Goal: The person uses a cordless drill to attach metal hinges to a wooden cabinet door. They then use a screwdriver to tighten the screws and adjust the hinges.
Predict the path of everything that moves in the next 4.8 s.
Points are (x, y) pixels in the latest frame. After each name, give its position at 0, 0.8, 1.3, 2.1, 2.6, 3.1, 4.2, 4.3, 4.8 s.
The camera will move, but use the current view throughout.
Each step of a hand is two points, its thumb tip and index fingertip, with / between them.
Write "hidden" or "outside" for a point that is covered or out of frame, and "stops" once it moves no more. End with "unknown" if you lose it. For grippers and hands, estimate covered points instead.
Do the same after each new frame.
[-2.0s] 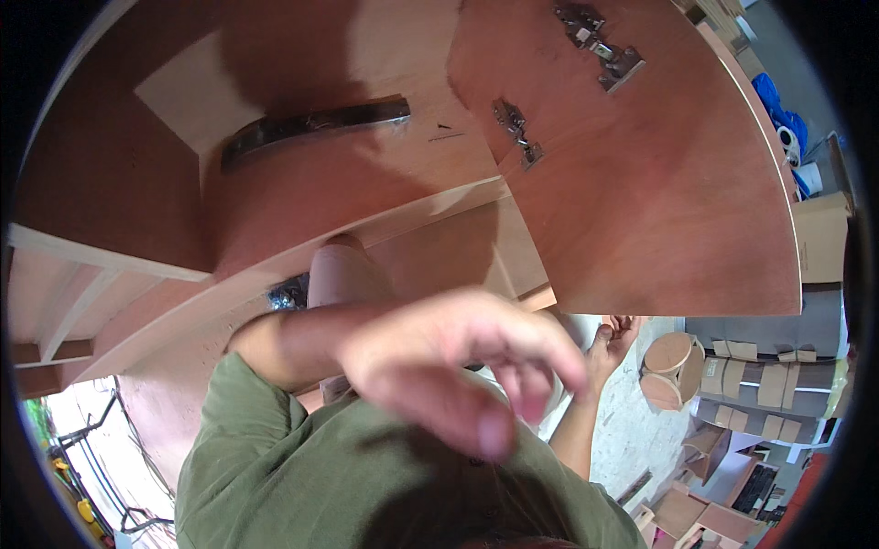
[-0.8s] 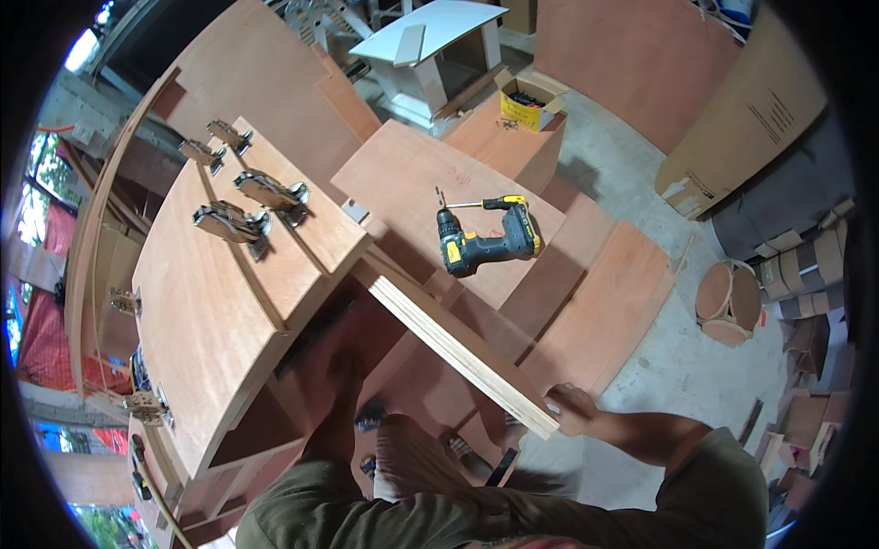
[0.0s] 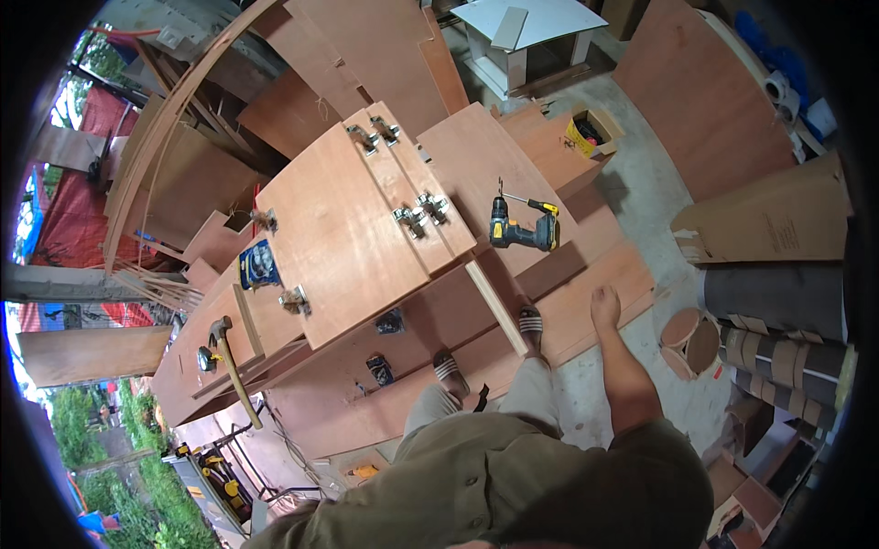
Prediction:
yellow and black screwdriver: (530, 203) (529, 201) (528, 202) (553, 383) (478, 455) (458, 316) (425, 267) stops
plywood cabinet door with hinges: (497, 310) (497, 310) (497, 310) (497, 310) (497, 310) (497, 310) (515, 276) (519, 270) (524, 272)
left hand: (383, 463)/(378, 457) (447, 506)/(434, 501) (447, 498)/(434, 493) (418, 433)/(411, 424) (397, 449)/(397, 447) (451, 338)/(451, 321) (420, 276)/(414, 268) stops
right hand: (596, 290)/(600, 290) (534, 207)/(531, 206) (535, 203)/(534, 201) (550, 398)/(551, 389) (474, 466)/(482, 463) (447, 317)/(445, 307) (524, 331)/(550, 299) (523, 323)/(550, 299) (513, 319)/(524, 300)

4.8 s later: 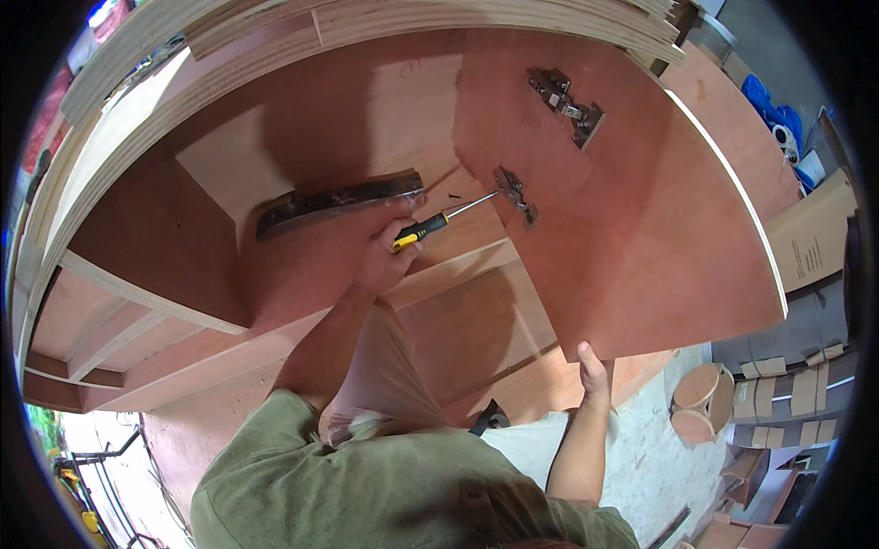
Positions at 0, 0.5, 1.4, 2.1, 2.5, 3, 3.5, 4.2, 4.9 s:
left hand: (418, 245)/(413, 227) (421, 242)/(416, 226) (408, 242)/(410, 218) (415, 232)/(412, 208) (421, 223)/(417, 216) (417, 221)/(419, 211) (408, 204)/(418, 210) (409, 202)/(419, 202) (395, 178)/(409, 183)
right hand: (583, 344)/(590, 318) (580, 343)/(593, 316) (578, 345)/(579, 320) (580, 343)/(582, 320) (578, 344)/(581, 320) (576, 348)/(583, 324) (572, 347)/(587, 317) (557, 350)/(569, 324) (556, 351)/(567, 324)

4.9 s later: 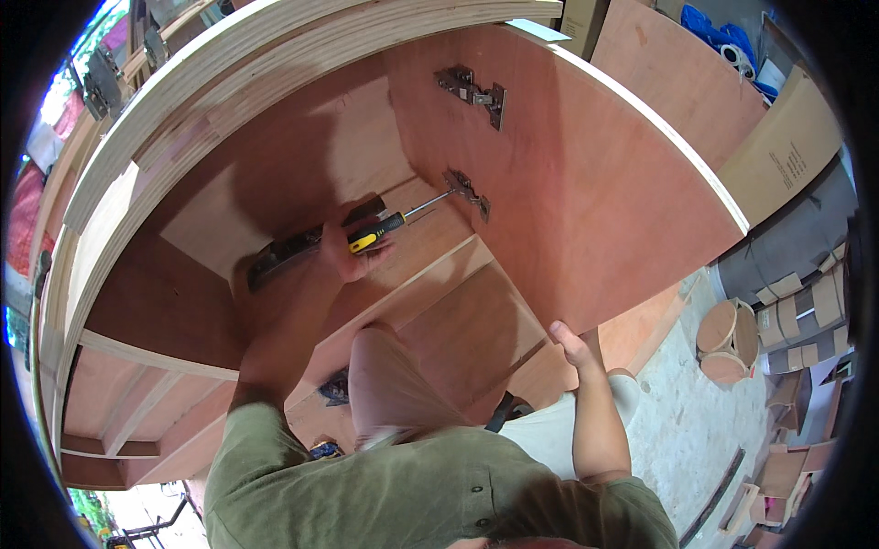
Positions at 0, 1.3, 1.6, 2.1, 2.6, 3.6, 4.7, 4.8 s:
yellow and black screwdriver: (401, 218) (398, 219) (397, 219) (386, 230) (298, 338) (325, 351) (305, 317) (310, 318)
plywood cabinet door with hinges: (596, 192) (583, 199) (582, 200) (581, 202) (388, 197) (370, 175) (376, 167) (373, 164)
left hand: (354, 206)/(368, 206) (384, 240)/(386, 221) (372, 219)/(373, 213) (372, 240)/(369, 250) (323, 349)/(320, 349) (359, 353)/(355, 347) (337, 320)/(336, 318) (341, 323)/(341, 319)
right hand: (552, 328)/(557, 299) (539, 339)/(550, 305) (540, 341)/(550, 305) (540, 346)/(548, 307) (447, 402)/(428, 355) (438, 368)/(431, 333) (451, 352)/(460, 305) (449, 352)/(457, 307)

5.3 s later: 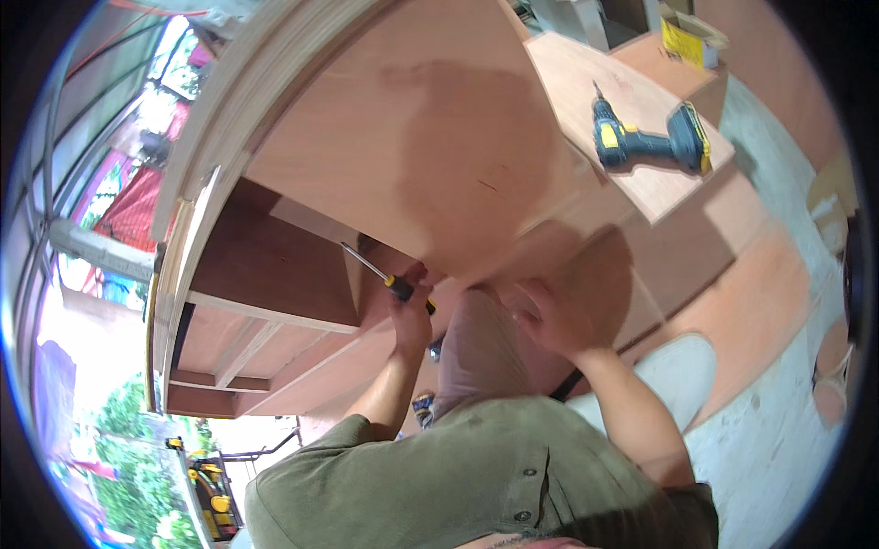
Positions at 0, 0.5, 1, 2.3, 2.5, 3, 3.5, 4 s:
yellow and black screwdriver: (390, 280) (411, 276) (405, 277) (409, 278) (406, 281) (408, 282) (419, 280) (434, 267)
plywood cabinet door with hinges: (419, 151) (418, 152) (405, 149) (409, 152) (405, 151) (404, 152) (409, 144) (439, 141)
left hand: (421, 284)/(418, 270) (440, 278)/(428, 270) (435, 280)/(413, 270) (436, 277)/(416, 271) (432, 278)/(412, 276) (436, 282)/(413, 276) (443, 277)/(422, 268) (452, 277)/(430, 259)
right hand: (520, 322)/(521, 290) (508, 347)/(510, 328) (521, 345)/(517, 334) (518, 344)/(513, 344) (514, 339)/(509, 338) (509, 358)/(512, 339) (530, 349)/(531, 318) (560, 340)/(560, 312)

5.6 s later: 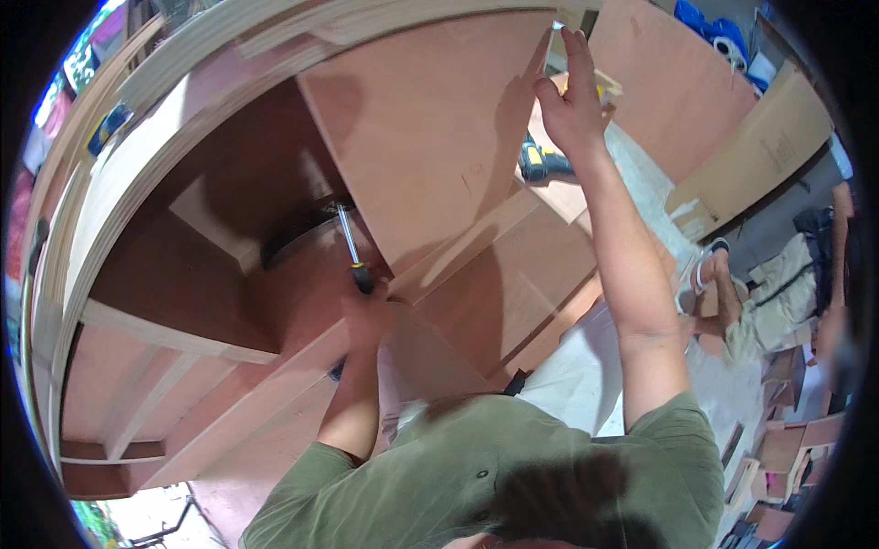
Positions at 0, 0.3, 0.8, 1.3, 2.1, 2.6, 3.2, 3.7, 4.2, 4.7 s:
yellow and black screwdriver: (357, 265) (391, 346) (501, 233) (486, 197) (477, 193) (478, 203) (499, 200) (524, 223) (522, 318) (592, 382)
plywood cabinet door with hinges: (426, 137) (399, 135) (358, 146) (322, 141) (326, 130) (331, 148) (380, 155) (417, 151) (498, 167) (613, 179)
left hand: (379, 277)/(369, 269) (415, 338)/(404, 327) (377, 307)/(364, 296) (363, 283)/(348, 268) (353, 286)/(342, 273) (360, 286)/(344, 276) (376, 285)/(364, 275) (395, 285)/(384, 275) (442, 323)/(432, 313) (534, 335)/(538, 319)
right hand: (544, 81)/(566, 39) (470, 313)/(459, 283) (493, 235)/(487, 230) (483, 196)/(480, 195) (477, 194)/(469, 190) (476, 206)/(475, 194) (492, 206)/(489, 196) (510, 227)/(508, 219) (498, 309)/(504, 285) (604, 378)/(577, 356)

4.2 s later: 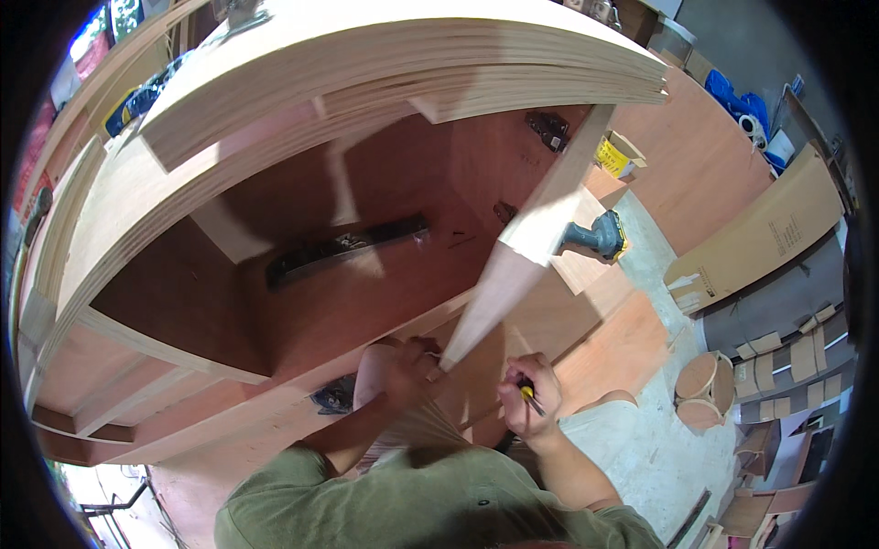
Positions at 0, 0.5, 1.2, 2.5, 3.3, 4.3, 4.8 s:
yellow and black screwdriver: (527, 393) (584, 462) (547, 387) (455, 246) stops
plywood cabinet door with hinges: (529, 240) (634, 270) (637, 265) (651, 254) stops
left hand: (442, 376)/(433, 365) (529, 401)/(535, 388) (511, 411)/(525, 386) (434, 266)/(434, 251) (432, 257)/(442, 238) (430, 266)/(446, 244) (413, 229)/(430, 241)
right hand: (505, 380)/(516, 359) (596, 460)/(575, 437) (557, 379)/(526, 353) (599, 352)/(612, 333) (598, 350)/(613, 332) (598, 352)/(607, 336) (599, 350)/(605, 336)

